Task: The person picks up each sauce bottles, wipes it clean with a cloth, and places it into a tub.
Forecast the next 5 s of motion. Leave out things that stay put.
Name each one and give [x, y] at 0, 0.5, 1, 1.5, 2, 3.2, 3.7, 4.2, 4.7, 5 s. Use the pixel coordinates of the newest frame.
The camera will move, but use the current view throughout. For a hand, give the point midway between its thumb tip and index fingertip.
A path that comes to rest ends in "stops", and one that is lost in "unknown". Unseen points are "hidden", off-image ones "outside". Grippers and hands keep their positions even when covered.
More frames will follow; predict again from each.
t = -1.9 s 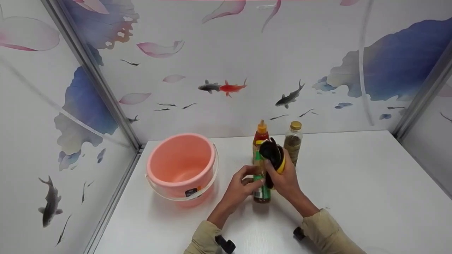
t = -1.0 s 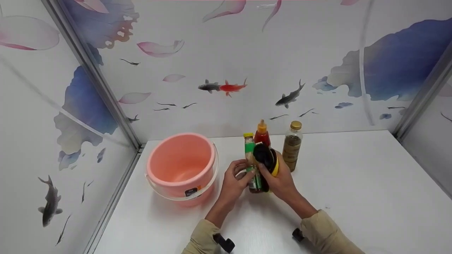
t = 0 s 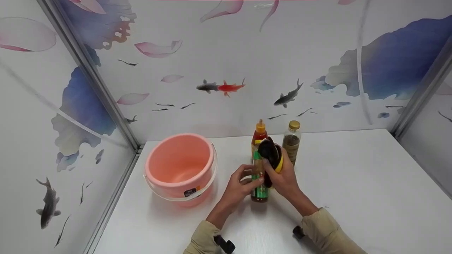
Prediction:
green-labeled sauce bottle with yellow cap: [258, 174] [258, 171] [251, 163] [255, 165] [260, 172] [252, 163] [255, 167] [260, 171] [259, 166] [251, 155]
left hand: [263, 172] [262, 170] [255, 163] [256, 165] [263, 171] [256, 164] [259, 168] [262, 170] [259, 166] [252, 156]

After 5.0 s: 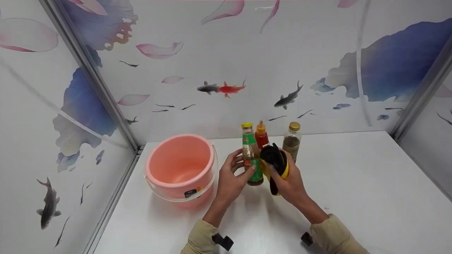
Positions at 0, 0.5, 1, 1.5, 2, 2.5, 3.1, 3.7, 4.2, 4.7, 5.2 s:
green-labeled sauce bottle with yellow cap: [251, 156] [227, 143] [196, 137] [194, 147] [197, 153] [197, 154] [199, 156] [200, 159] [203, 163] stops
black and yellow cloth: [275, 161] [288, 170] [295, 171] stops
left hand: [252, 157] [231, 147] [201, 140] [199, 146] [204, 149] [204, 149] [205, 151] [207, 153] [205, 149] [242, 154] [260, 155]
right hand: [273, 159] [286, 166] [294, 168] stops

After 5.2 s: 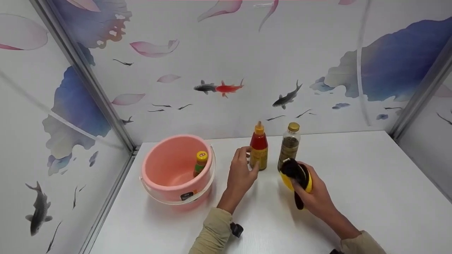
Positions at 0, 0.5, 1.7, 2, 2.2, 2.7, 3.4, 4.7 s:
red sauce squeeze bottle with orange nozzle: [259, 149] [259, 149] [260, 164] [261, 168] [263, 172] [269, 177] [255, 163] [264, 175]
black and yellow cloth: [296, 175] [296, 176] [292, 169] [285, 163] [282, 157] [287, 156] [276, 164] [281, 162]
left hand: [259, 156] [261, 151] [262, 163] [263, 166] [264, 169] [271, 172] [256, 162] [266, 172]
right hand: [295, 172] [294, 173] [291, 166] [284, 159] [281, 154] [283, 153] [271, 162] [277, 159]

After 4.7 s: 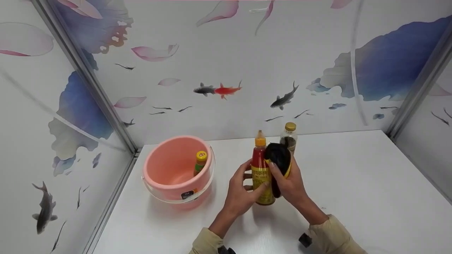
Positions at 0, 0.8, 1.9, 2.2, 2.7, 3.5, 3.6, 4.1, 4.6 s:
red sauce squeeze bottle with orange nozzle: [262, 173] [255, 166] [260, 171] [258, 168] [254, 167] [261, 175] [261, 176] [261, 171] [252, 165]
left hand: [264, 170] [259, 166] [263, 171] [259, 169] [258, 168] [264, 173] [264, 174] [262, 170] [254, 165]

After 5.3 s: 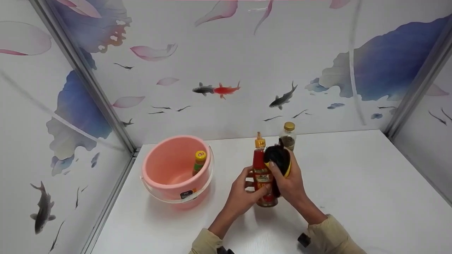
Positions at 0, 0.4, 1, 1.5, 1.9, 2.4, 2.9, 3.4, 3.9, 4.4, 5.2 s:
red sauce squeeze bottle with orange nozzle: [263, 174] [263, 175] [258, 168] [256, 168] [259, 172] [263, 177] [261, 173] [255, 165] [255, 165] [258, 170] [264, 177]
left hand: [267, 175] [266, 175] [260, 169] [259, 170] [263, 174] [267, 178] [264, 173] [256, 166] [257, 167] [261, 171] [268, 177]

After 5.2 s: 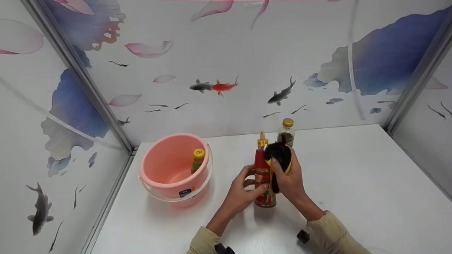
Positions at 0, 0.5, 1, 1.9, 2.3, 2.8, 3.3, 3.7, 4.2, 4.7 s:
red sauce squeeze bottle with orange nozzle: [263, 174] [254, 164] [253, 162] [259, 170] [256, 168] [251, 162] [256, 167] [259, 171] [261, 171] [256, 165]
black and yellow cloth: [278, 158] [275, 160] [272, 162] [276, 160] [274, 161] [270, 163] [273, 162] [277, 160] [279, 159] [274, 161]
left hand: [267, 174] [256, 163] [255, 163] [262, 170] [259, 167] [252, 163] [257, 167] [262, 170] [262, 170] [255, 165]
right hand: [276, 153] [272, 156] [270, 158] [273, 155] [271, 157] [267, 159] [270, 158] [274, 155] [277, 154] [271, 157]

